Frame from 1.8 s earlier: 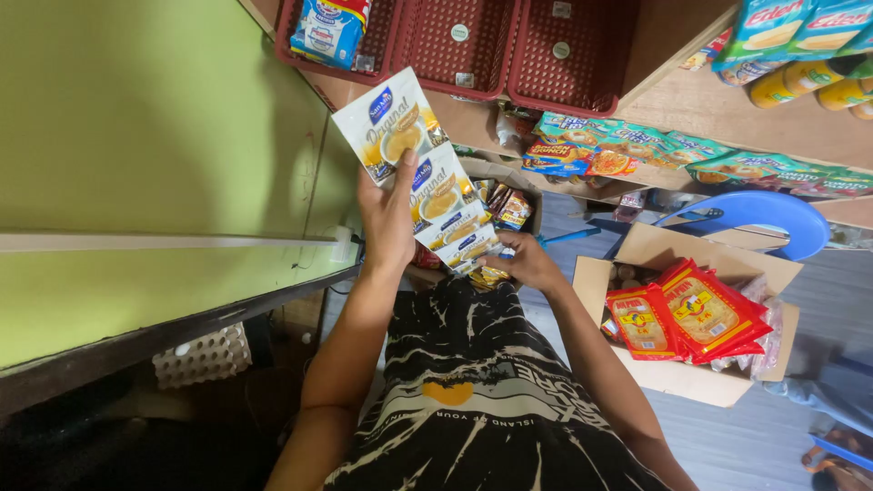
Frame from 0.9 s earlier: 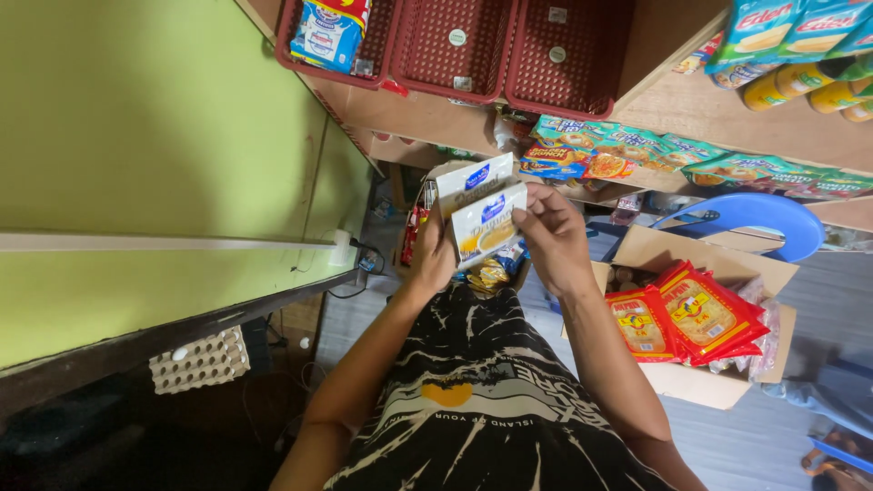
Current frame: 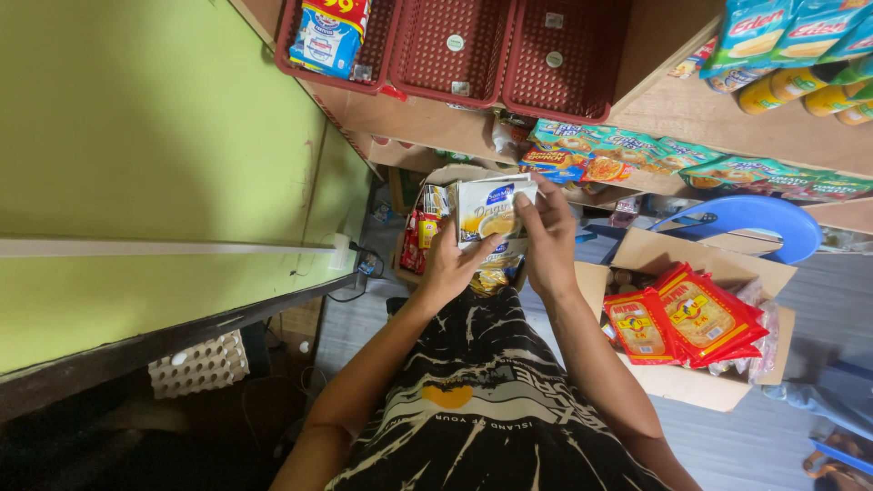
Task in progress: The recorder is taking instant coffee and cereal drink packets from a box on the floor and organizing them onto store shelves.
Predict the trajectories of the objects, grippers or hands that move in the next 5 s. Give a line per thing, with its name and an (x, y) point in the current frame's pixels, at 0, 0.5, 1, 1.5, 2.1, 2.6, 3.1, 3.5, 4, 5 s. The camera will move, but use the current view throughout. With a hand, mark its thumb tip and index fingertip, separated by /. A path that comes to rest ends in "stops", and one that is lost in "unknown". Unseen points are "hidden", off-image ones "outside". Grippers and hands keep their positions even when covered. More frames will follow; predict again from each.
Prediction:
white and yellow coffee sachet strip: (492, 215) (493, 221) (455, 210) (427, 187) (434, 199) (475, 216) (476, 201) stops
left hand: (498, 238)/(490, 211) (500, 243)/(491, 215) (441, 190)/(425, 169) (407, 179)/(396, 157) (428, 188)/(404, 162) (427, 196)/(462, 187) (429, 194)/(452, 183) (432, 202)/(453, 186) (461, 211)/(454, 189) (499, 241)/(472, 202)
right hand: (521, 199)/(527, 176) (537, 194)/(530, 190) (518, 217)/(509, 199) (493, 252)/(506, 216) (481, 267)/(483, 255) (500, 209)/(500, 200) (522, 216)/(522, 210) (502, 228)/(504, 226) (512, 224)/(510, 218) (503, 197)/(522, 158)

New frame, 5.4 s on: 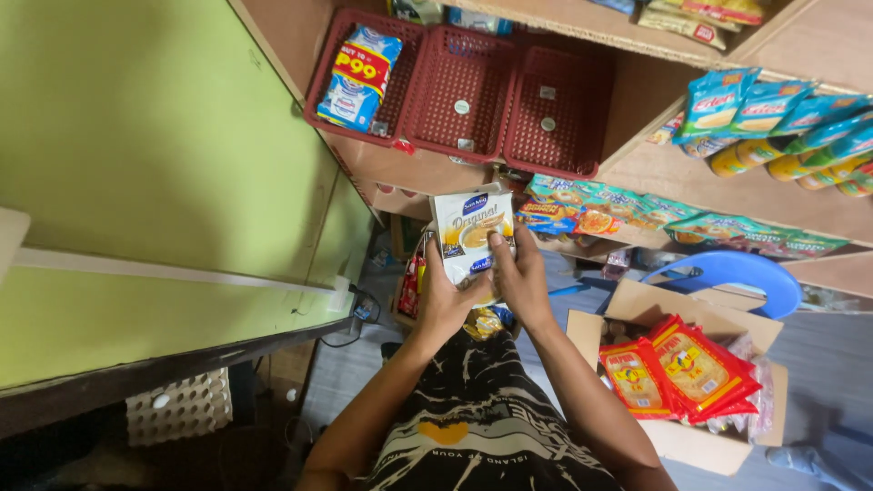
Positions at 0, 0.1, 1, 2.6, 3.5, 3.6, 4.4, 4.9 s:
white and yellow coffee sachet strip: (473, 235) (486, 223) outside outside hidden hidden hidden hidden
white and yellow coffee sachet strip: hidden hidden hidden (460, 243) (460, 243) (460, 243) (453, 260) (454, 259)
left hand: (490, 274)/(459, 234) (494, 276)/(446, 220) (490, 240)/(477, 205) outside (450, 307)/(447, 300) (459, 311)/(455, 302) (456, 282)/(447, 274) (450, 274)/(450, 272)
right hand: (494, 237)/(493, 220) (509, 221)/(502, 207) outside unknown

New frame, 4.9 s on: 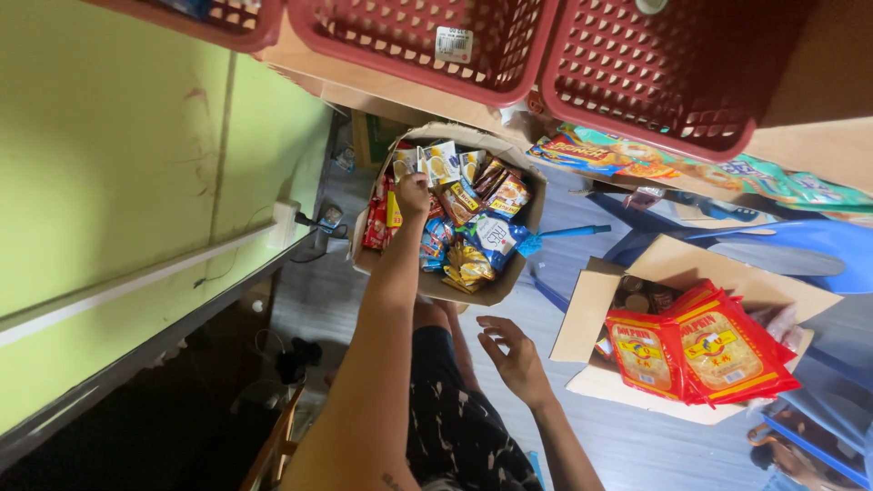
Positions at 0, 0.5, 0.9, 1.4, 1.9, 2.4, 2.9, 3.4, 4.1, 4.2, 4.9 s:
white and yellow coffee sachet strip: (430, 164) (407, 223) (424, 349) (452, 367) (469, 369) (464, 367) (500, 483) (490, 468) outside outside (415, 410)
left hand: (424, 178)/(426, 175) (420, 237)/(417, 236) (404, 338)/(401, 339) (383, 373)/(371, 375) (376, 323)/(358, 320) (343, 235)/(334, 233) (446, 406)/(474, 346) (437, 369)/(478, 361) (449, 463)/(462, 416) (452, 432)/(453, 392) (407, 405)/(377, 307)
right hand: (481, 337)/(481, 319) (477, 311)/(477, 292) (433, 312)/(452, 241) (478, 301)/(495, 285) (501, 328)/(511, 306) (535, 396)/(541, 329) (519, 426)/(525, 325) (525, 386)/(534, 353) (501, 412)/(545, 407) (495, 433)/(561, 407) (456, 371)/(456, 337)

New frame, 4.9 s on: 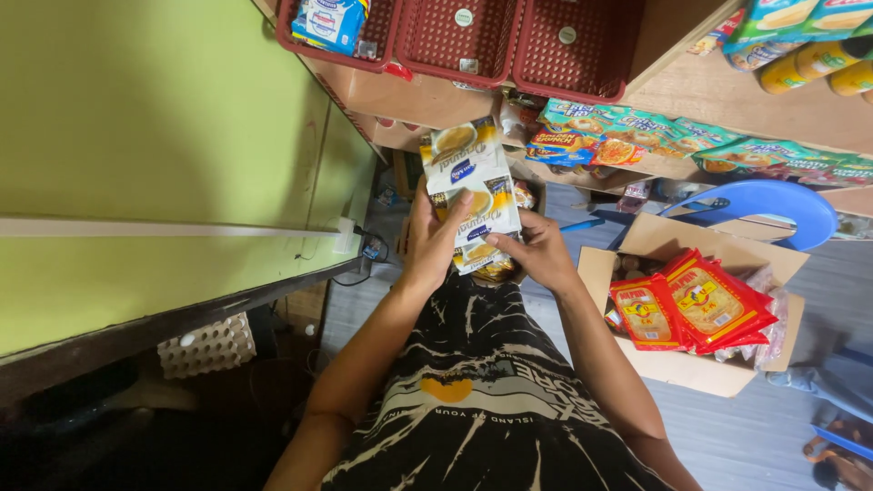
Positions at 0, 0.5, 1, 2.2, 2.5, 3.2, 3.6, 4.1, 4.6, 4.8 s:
white and yellow coffee sachet strip: (472, 194) (455, 173) (445, 172) (471, 188) (492, 200) (505, 171) (503, 180) (519, 178) (504, 179) (501, 194)
left hand: (468, 197)/(452, 165) (451, 176)/(432, 146) (423, 156)/(411, 136) (438, 161)/(444, 157) (476, 184)/(480, 185) (504, 209)/(494, 178) (496, 200)/(480, 169) (497, 215)/(492, 174) (486, 206)/(485, 173) (487, 207)/(479, 176)
right hand: (490, 240)/(489, 223) (482, 260)/(478, 242) (490, 243)/(490, 231) (509, 240)/(504, 235) (535, 203)/(538, 176) (523, 175)/(525, 155) (515, 183)/(512, 169) (536, 160)/(529, 149) (556, 171)/(541, 164) (526, 236)/(541, 146)

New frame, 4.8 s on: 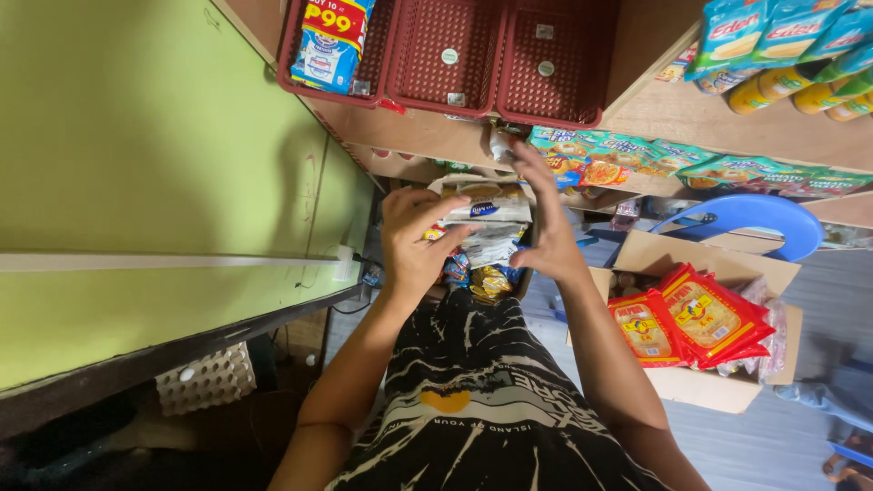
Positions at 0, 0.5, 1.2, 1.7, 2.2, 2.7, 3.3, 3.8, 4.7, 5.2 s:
white and yellow coffee sachet strip: (484, 215) (482, 208) (426, 193) (483, 216) (485, 230) (482, 228) (534, 211) (486, 253) (469, 244) (465, 239)
left hand: (472, 228)/(463, 199) (482, 217)/(462, 171) (391, 159)/(382, 141) (448, 201)/(457, 184) (461, 211)/(459, 185) (452, 196)/(450, 179) (499, 250)/(493, 218) (478, 240)/(469, 218) (440, 224)/(435, 217) (427, 213)/(433, 205)
right hand: (508, 254)/(518, 170) (493, 209)/(492, 192) (499, 268)/(500, 242) (514, 192)/(519, 160) (500, 203)/(517, 174) (493, 297)/(485, 250) (623, 119)/(626, 109) (513, 233)/(516, 206) (506, 243)/(513, 231) (526, 247)/(533, 243)

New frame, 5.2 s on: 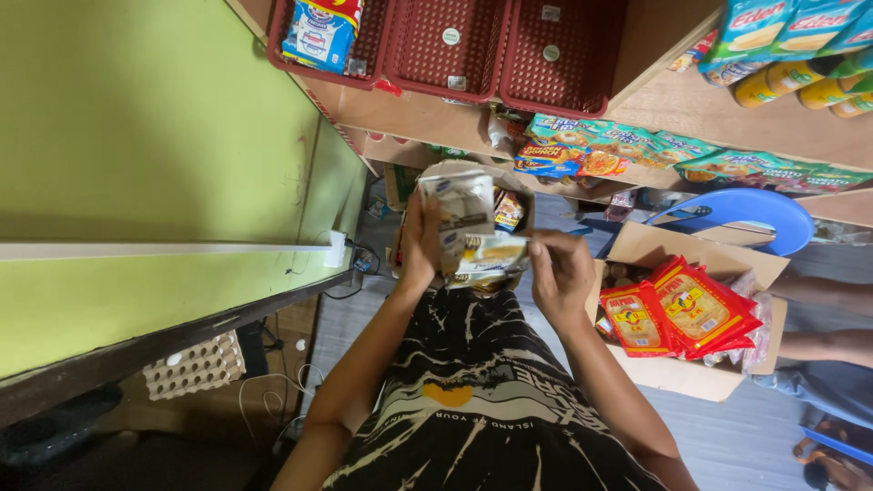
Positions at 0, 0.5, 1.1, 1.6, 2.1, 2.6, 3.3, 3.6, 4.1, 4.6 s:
white and yellow coffee sachet strip: (471, 229) (495, 238) (473, 220) (448, 211) (444, 209) (434, 203) (439, 205) (496, 212) (505, 227) (520, 206)
left hand: (432, 201)/(438, 193) (448, 216)/(447, 202) (430, 206)/(435, 190) (389, 188)/(397, 167) (382, 179)/(385, 158) (374, 176)/(384, 159) (377, 163)/(387, 152) (445, 188)/(452, 175) (507, 240)/(494, 209) (505, 242)/(492, 208)
right hand: (534, 240)/(541, 236) (518, 202)/(540, 174) (542, 229)/(539, 223) (503, 265)/(498, 249) (508, 274)/(503, 238) (505, 296)/(471, 271) (504, 289)/(502, 283) (532, 189)/(535, 181) (545, 161)/(544, 155) (559, 169)/(582, 146)

